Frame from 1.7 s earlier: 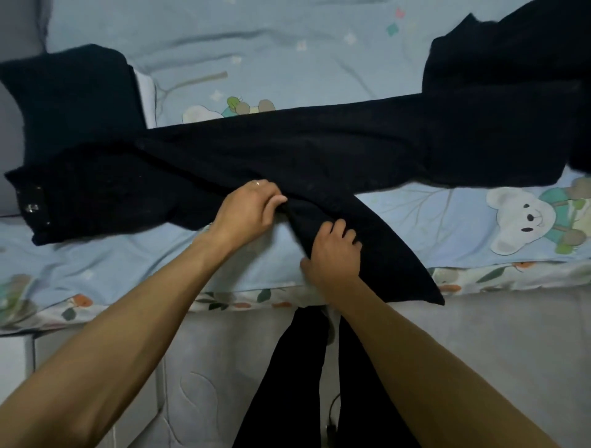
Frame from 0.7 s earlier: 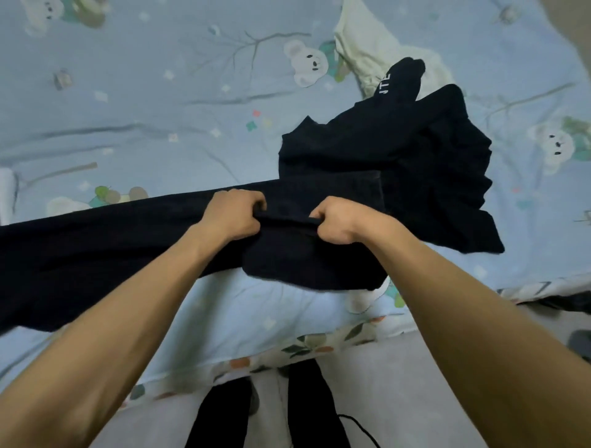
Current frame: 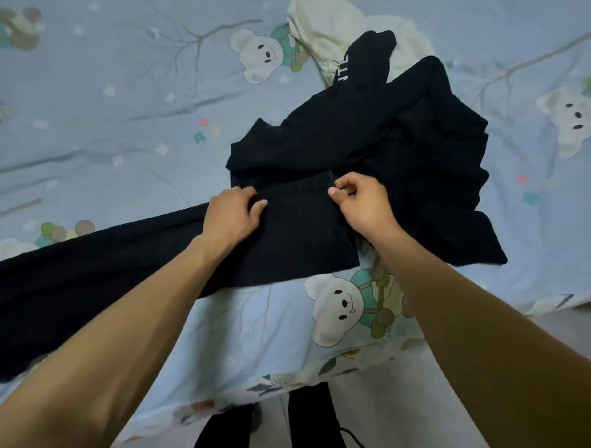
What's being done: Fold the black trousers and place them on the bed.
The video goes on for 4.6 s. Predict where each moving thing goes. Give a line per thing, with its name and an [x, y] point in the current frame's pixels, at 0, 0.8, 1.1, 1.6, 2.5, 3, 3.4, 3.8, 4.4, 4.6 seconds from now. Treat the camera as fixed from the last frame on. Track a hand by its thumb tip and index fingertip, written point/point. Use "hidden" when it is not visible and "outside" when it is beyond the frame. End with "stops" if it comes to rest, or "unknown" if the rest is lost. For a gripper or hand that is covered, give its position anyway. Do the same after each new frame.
black trousers: [92, 272] [119, 261] [124, 265] [100, 282] [82, 281] [94, 284] [80, 291] [62, 296] [9, 318] outside
left hand: [265, 201]/[253, 204] [318, 181]/[313, 186] [298, 204]/[286, 180] [289, 240]/[280, 204] [129, 306]/[131, 297] [125, 318]/[135, 305] [35, 370]/[36, 357] outside outside outside
right hand: [329, 188]/[333, 189] [336, 187]/[336, 198] [339, 207]/[344, 193] [330, 229]/[332, 188] [209, 300]/[189, 278] [230, 297]/[219, 285] [127, 335]/[111, 316] [85, 348]/[67, 325] outside outside

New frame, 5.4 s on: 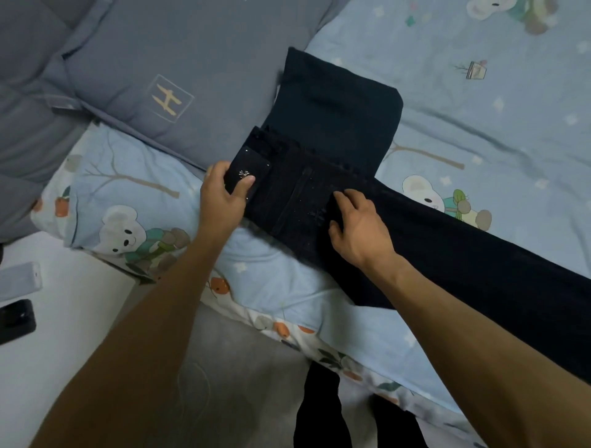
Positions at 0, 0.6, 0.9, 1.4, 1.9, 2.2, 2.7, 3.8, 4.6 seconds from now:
black trousers: [443, 263] [384, 258] [379, 259] [424, 225] [444, 263] [456, 273] [472, 282] [589, 321] outside
left hand: [248, 177]/[236, 174] [276, 164]/[277, 167] [271, 148]/[265, 155] [252, 157]/[234, 139] [319, 202]/[314, 174] [385, 236]/[380, 207] [457, 263]/[452, 231] outside outside
right hand: [334, 221]/[340, 190] [316, 177]/[329, 175] [325, 155]/[338, 157] [323, 172]/[329, 155] [375, 244]/[395, 222] [417, 251]/[439, 228] [511, 293]/[533, 273] outside outside

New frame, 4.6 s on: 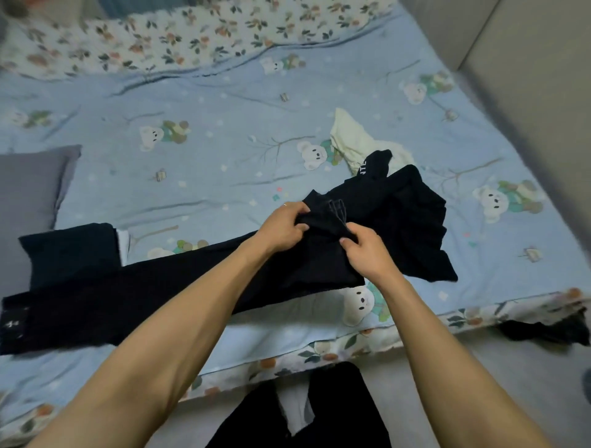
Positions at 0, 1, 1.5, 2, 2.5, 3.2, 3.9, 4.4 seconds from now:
black trousers: [171, 282] [301, 277] [213, 296] [193, 291] [211, 291] [228, 291] [217, 291] [229, 290]
left hand: [304, 224]/[307, 213] [408, 185]/[406, 205] [178, 279]/[186, 271] [123, 293]/[130, 290] [136, 293]/[140, 294] [180, 290]/[175, 273] [255, 281]/[249, 262] [261, 278]/[256, 264]
right hand: [343, 239]/[336, 243] [404, 222]/[391, 218] [243, 282]/[232, 275] [181, 303]/[175, 303] [185, 294]/[183, 293] [198, 292]/[202, 273] [262, 284]/[268, 265] [297, 273]/[303, 280]

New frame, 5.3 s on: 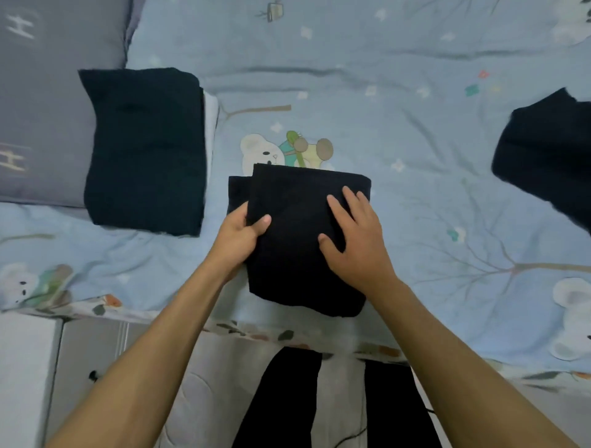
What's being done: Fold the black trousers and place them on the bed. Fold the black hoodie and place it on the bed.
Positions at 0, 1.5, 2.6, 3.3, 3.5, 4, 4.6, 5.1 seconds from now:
black trousers: [305, 240] [294, 239] [145, 163] [184, 164] [185, 168] [168, 154] [147, 152] [147, 152]
black sweatshirt with white lettering: [549, 152] [549, 152] [549, 152] [549, 152] [549, 152] [549, 152] [549, 152] outside
left hand: [269, 217]/[275, 200] [253, 213]/[235, 191] [65, 192]/[80, 190] [139, 200]/[104, 138] [131, 195]/[114, 141] [106, 161]/[98, 137] [423, 140]/[448, 135] outside
right hand: [322, 233]/[332, 196] [300, 228]/[331, 201] [77, 80]/[80, 68] [149, 176]/[129, 97] [153, 172]/[131, 98] [131, 143]/[133, 120] [585, 168]/[586, 147] outside

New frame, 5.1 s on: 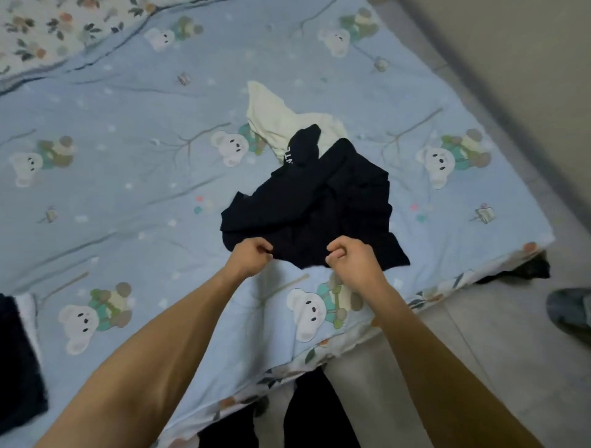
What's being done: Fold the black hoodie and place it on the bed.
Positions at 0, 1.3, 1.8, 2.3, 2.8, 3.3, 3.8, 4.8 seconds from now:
black sweatshirt with white lettering: [319, 208] [301, 225] [228, 306] [216, 285] [204, 300] [194, 289] [178, 277] [168, 282]
left hand: [267, 258]/[272, 252] [210, 296]/[209, 303] [63, 412]/[57, 412] outside outside outside outside outside
right hand: [338, 253]/[329, 251] [257, 308]/[262, 261] [98, 390]/[79, 398] [78, 408]/[73, 364] outside outside outside outside

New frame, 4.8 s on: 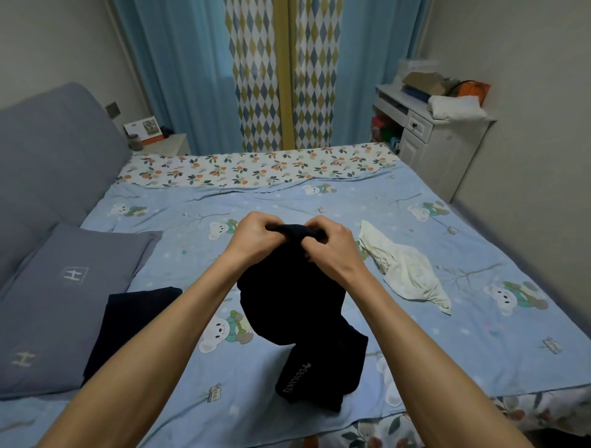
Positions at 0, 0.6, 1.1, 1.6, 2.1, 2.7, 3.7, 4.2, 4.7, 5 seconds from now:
black sweatshirt with white lettering: [300, 309] [299, 299] [308, 311] outside outside [320, 410] [297, 299] [300, 329] [313, 324] [325, 323]
left hand: [290, 234]/[290, 239] [229, 231]/[241, 225] [252, 256]/[251, 231] [216, 289]/[226, 279] [220, 408]/[221, 394] [225, 286]/[221, 305] [249, 246]/[249, 250] [304, 290]/[302, 284] [341, 293]/[354, 279] [343, 273]/[348, 274]
right hand: [303, 237]/[302, 237] [346, 230]/[341, 234] [395, 213]/[399, 226] [529, 325]/[512, 299] [545, 392]/[550, 398] [381, 283]/[383, 286] [334, 246]/[328, 241] [326, 298]/[338, 287] [360, 290]/[356, 289] [376, 305]/[378, 303]

